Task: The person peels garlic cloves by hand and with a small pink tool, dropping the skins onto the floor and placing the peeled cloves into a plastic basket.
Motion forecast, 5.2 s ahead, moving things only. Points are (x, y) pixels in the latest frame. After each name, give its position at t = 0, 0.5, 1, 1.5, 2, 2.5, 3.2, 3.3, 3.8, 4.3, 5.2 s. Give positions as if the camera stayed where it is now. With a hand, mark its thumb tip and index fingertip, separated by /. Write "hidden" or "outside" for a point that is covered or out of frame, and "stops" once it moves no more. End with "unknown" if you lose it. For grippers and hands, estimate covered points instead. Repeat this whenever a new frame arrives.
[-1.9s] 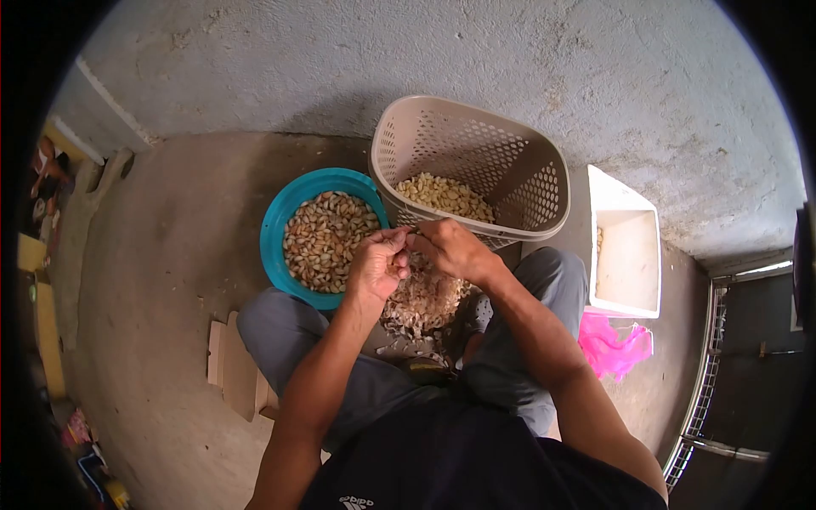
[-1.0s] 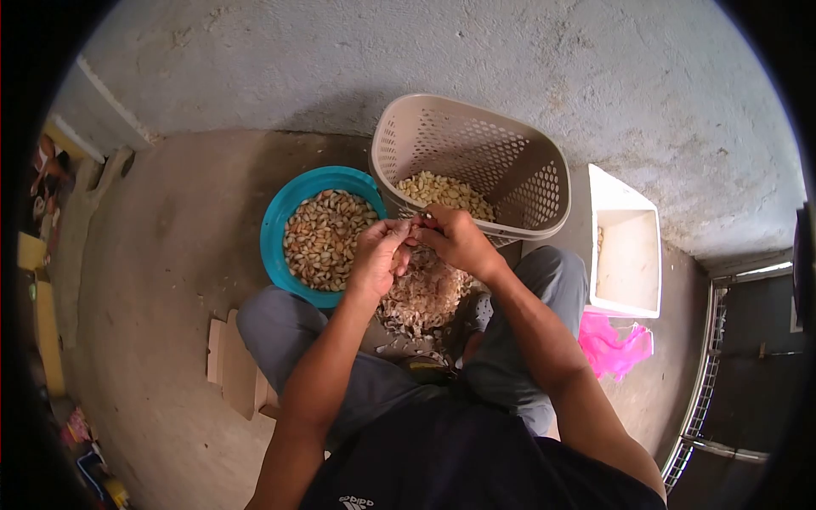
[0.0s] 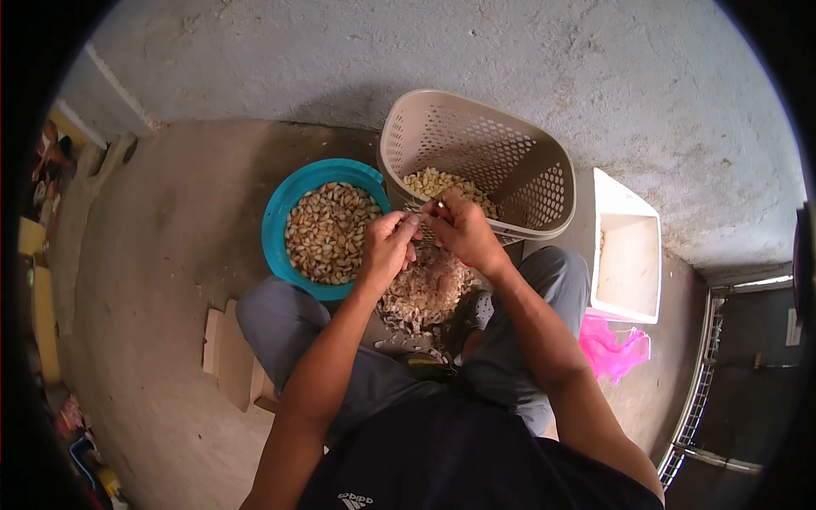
pink utility knife: (439, 209) (442, 259) (447, 250) (444, 254) (448, 256) (439, 226) (473, 237) (478, 238) (506, 248) (502, 281) (494, 250)
garlic clove: (418, 217) (418, 222) (414, 221) (414, 217) (423, 224) (431, 236) (453, 236) (456, 236) (473, 236) (467, 257) (460, 265)
left hand: (416, 220)/(422, 226) (413, 221)/(415, 229) (412, 220)/(415, 226) (410, 218)/(413, 228) (421, 233)/(421, 240) (431, 239)/(420, 246) (444, 240)/(432, 247) (443, 239)/(433, 244) (448, 238)/(448, 242) (468, 260)/(463, 267) (461, 264)/(456, 268)
right hand: (429, 218)/(432, 213) (426, 215)/(424, 217) (419, 217)/(417, 223) (422, 209)/(420, 223) (427, 212)/(423, 222) (436, 235)/(442, 229) (451, 253)/(455, 244) (456, 253)/(458, 245) (477, 235)/(477, 235) (470, 259)/(472, 253) (485, 255)/(476, 243)

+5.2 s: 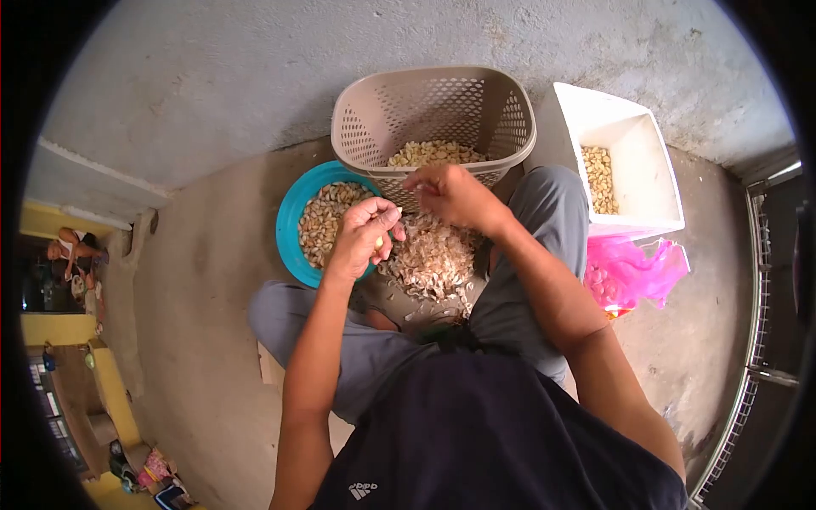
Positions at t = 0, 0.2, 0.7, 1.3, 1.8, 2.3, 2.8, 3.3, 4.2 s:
pink utility knife: (430, 189) (435, 188) (442, 210) hidden hidden hidden (409, 181) (418, 194) (418, 198)
garlic clove: (398, 212) (397, 204) (399, 190) (374, 167) (387, 171) (381, 170) (376, 169) (388, 169) (390, 175)
handful of garlic cloves: (379, 242) (375, 234) (367, 216) (358, 196) (377, 200) hidden hidden hidden hidden
left hand: (395, 209)/(397, 216) (397, 201)/(396, 210) (399, 186)/(402, 195) (366, 162)/(376, 173) (381, 167)/(392, 180) (354, 165)/(382, 177) (368, 168)/(377, 170) (384, 172)/(389, 176) (387, 178)/(393, 163)
right hand: (422, 195)/(411, 188) (429, 200)/(416, 189) (412, 213)/(414, 207) (402, 217)/(398, 207) (391, 181)/(391, 165) (382, 199)/(371, 185) (379, 167)/(387, 167) (393, 165)/(399, 171) (392, 167)/(394, 176)

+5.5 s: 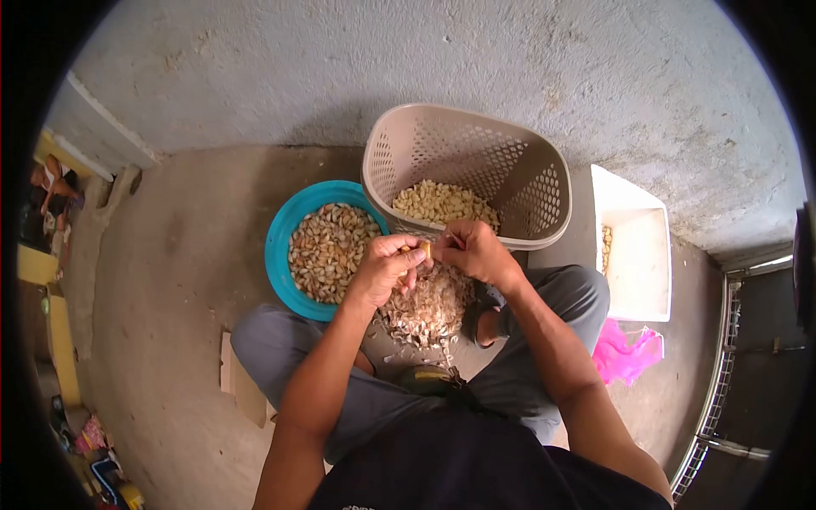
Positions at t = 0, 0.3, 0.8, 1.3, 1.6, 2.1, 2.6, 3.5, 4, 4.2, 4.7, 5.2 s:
pink utility knife: (456, 241) (441, 246) (436, 256) (433, 252) (431, 249) (440, 240) (434, 247) (438, 244) (432, 248) stops
garlic clove: (427, 252) (418, 243) (412, 237) (409, 231) (408, 232) (422, 242) (419, 249) (422, 242) (419, 252) stops
handful of garlic cloves: hidden hidden (387, 265) (386, 264) (386, 264) (397, 274) (398, 275) (401, 277) stops
left hand: (422, 250)/(429, 250) (409, 242)/(422, 238) (405, 235)/(415, 232) (402, 231)/(412, 228) (403, 232)/(411, 228) (417, 245)/(422, 240) (419, 248)/(423, 246) stops
right hand: (439, 255)/(443, 248) (433, 260)/(438, 253) (431, 271)/(429, 252) (434, 279)/(429, 263) (433, 269)/(432, 259) (426, 249)/(441, 244) (421, 254)/(433, 252) (423, 253)/(440, 246) (419, 255)/(427, 255) (421, 259)/(426, 256) (417, 262)/(437, 257) (416, 263)/(438, 255)

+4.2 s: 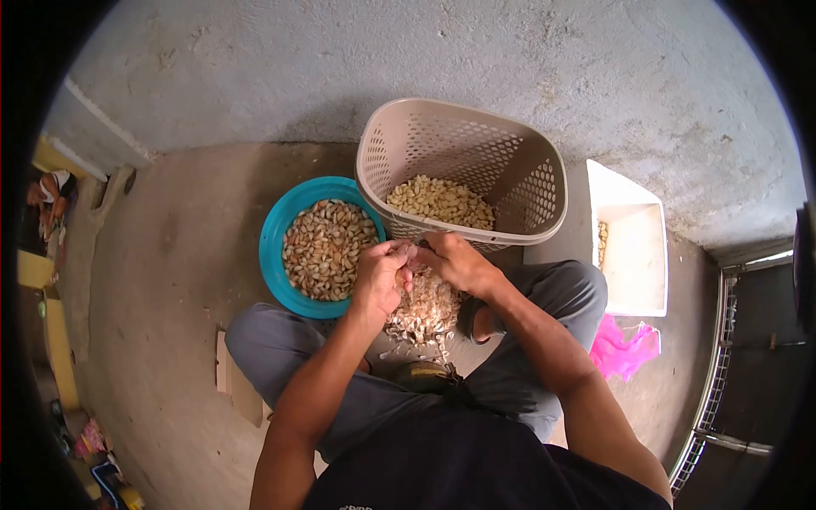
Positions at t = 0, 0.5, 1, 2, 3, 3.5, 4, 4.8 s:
pink utility knife: (426, 245) (430, 248) (430, 245) hidden (449, 269) (430, 251) (434, 246) (439, 238)
right hand: (415, 255)/(421, 252) (411, 258)/(432, 253) (411, 259)/(433, 250) (403, 260)/(419, 254) (414, 260)/(425, 255) (413, 261)/(428, 258) (413, 289)/(422, 271) (427, 248)/(437, 237)

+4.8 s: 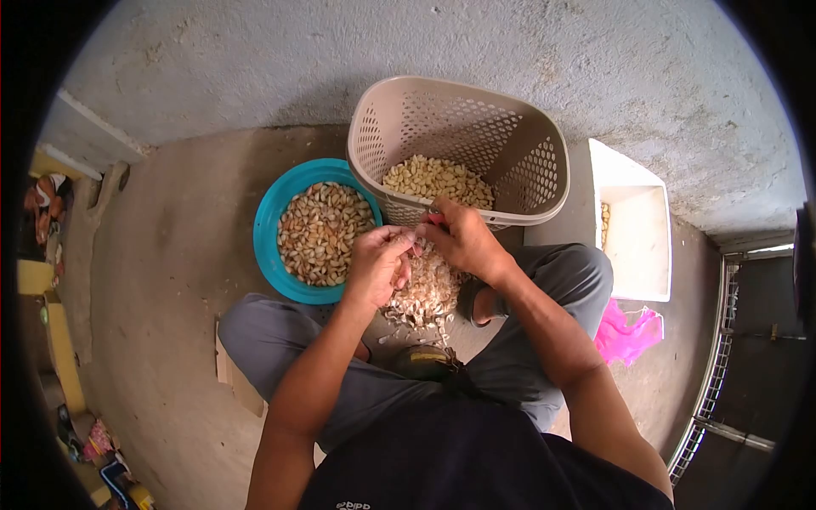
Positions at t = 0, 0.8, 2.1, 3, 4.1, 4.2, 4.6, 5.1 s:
pink utility knife: (435, 219) (442, 256) (478, 229) (454, 201) (438, 215) (439, 216) (427, 215) (429, 220)
garlic clove: (417, 233) (413, 230) (445, 227) hidden hidden hidden hidden hidden
left hand: (411, 232)/(414, 236) (404, 233)/(407, 236) (429, 254)/(428, 244) (419, 229)/(428, 222) (405, 226)/(421, 216) (406, 225)/(421, 219) (398, 216)/(411, 215) (412, 230)/(422, 228)
right hand: (422, 230)/(432, 218) (419, 219)/(419, 223) (451, 236)/(444, 217) (452, 224)/(439, 187) (420, 229)/(420, 224) (419, 231)/(419, 222) (424, 227)/(431, 218) (423, 233)/(437, 224)

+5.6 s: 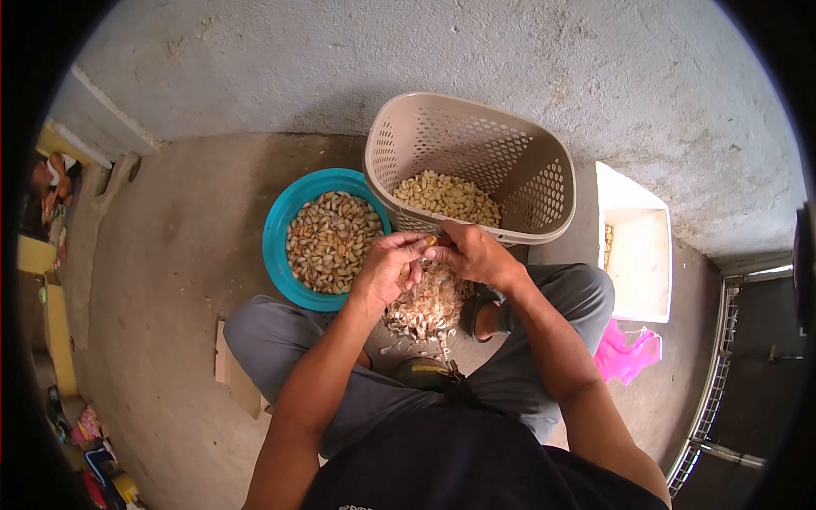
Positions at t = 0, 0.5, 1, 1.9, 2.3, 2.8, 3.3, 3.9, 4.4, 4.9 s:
pink utility knife: (442, 238) hidden hidden (449, 230) (458, 260) (466, 258) (499, 238) (470, 241) (442, 245) (473, 253)
garlic clove: (430, 240) (424, 244) (415, 240) (427, 239) (422, 237) (440, 229) (466, 205) hidden hidden hidden
left hand: (421, 241)/(429, 238) (417, 244)/(421, 240) (406, 231)/(415, 233) (427, 240)/(432, 244) (419, 238)/(420, 243) (411, 236)/(414, 239) (438, 264)/(437, 259) (387, 226)/(427, 232) (390, 232)/(427, 239) (378, 226)/(413, 233)
right hand: (428, 254)/(446, 244) (423, 252)/(438, 247) (416, 288)/(422, 268) (438, 237)/(447, 232) (430, 230)/(431, 234) (450, 216)/(437, 225) (465, 205)/(469, 187) (430, 277)/(423, 260) (422, 260)/(426, 255) (442, 250)/(444, 245)

